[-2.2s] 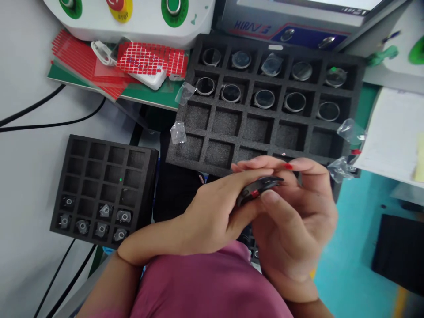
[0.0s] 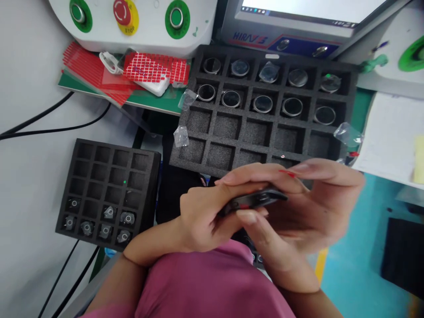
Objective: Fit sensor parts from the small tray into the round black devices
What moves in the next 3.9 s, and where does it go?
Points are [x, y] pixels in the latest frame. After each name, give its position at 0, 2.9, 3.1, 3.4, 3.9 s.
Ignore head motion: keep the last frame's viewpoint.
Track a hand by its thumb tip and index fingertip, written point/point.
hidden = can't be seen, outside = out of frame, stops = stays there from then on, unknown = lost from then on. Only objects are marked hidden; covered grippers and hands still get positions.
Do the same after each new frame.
round black watch body: [253, 201] hidden [245, 108] stops
round black watch body: [73, 204] [42, 212] [82, 185] [186, 168] [248, 172]
left hand: [262, 212]/[265, 190] [63, 194]/[62, 195] [108, 174]/[109, 174] [211, 167]/[215, 151] [238, 191]/[265, 151]

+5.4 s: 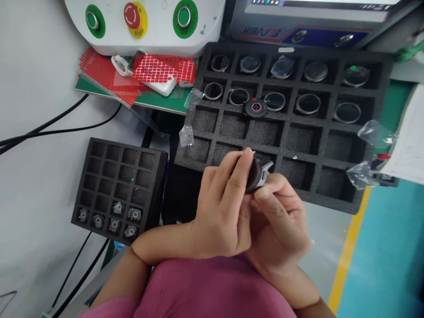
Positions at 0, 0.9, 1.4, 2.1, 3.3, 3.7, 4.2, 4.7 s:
round black watch body: [256, 108] [256, 108] [256, 108] [256, 108] [256, 108] [256, 108] [256, 108] [258, 86]
round black watch body: [256, 175] [266, 187] [269, 176] [279, 202] [276, 210] [275, 205] [350, 178] [421, 132]
small red sticker: hidden [259, 186] hidden hidden [267, 215] [258, 183] hidden hidden
left hand: [253, 202]/[268, 148] [272, 203]/[271, 194] [254, 182]/[269, 177] [254, 207]/[271, 200] [261, 214]/[279, 198] [288, 211]/[273, 180] [268, 139]/[265, 122] [260, 102]/[274, 75]
right hand: [256, 187]/[263, 202] [258, 190]/[254, 180] [254, 175]/[259, 173] [252, 194]/[255, 204] [265, 219]/[270, 198] [271, 239]/[329, 178] [300, 187]/[374, 155] [354, 142]/outside

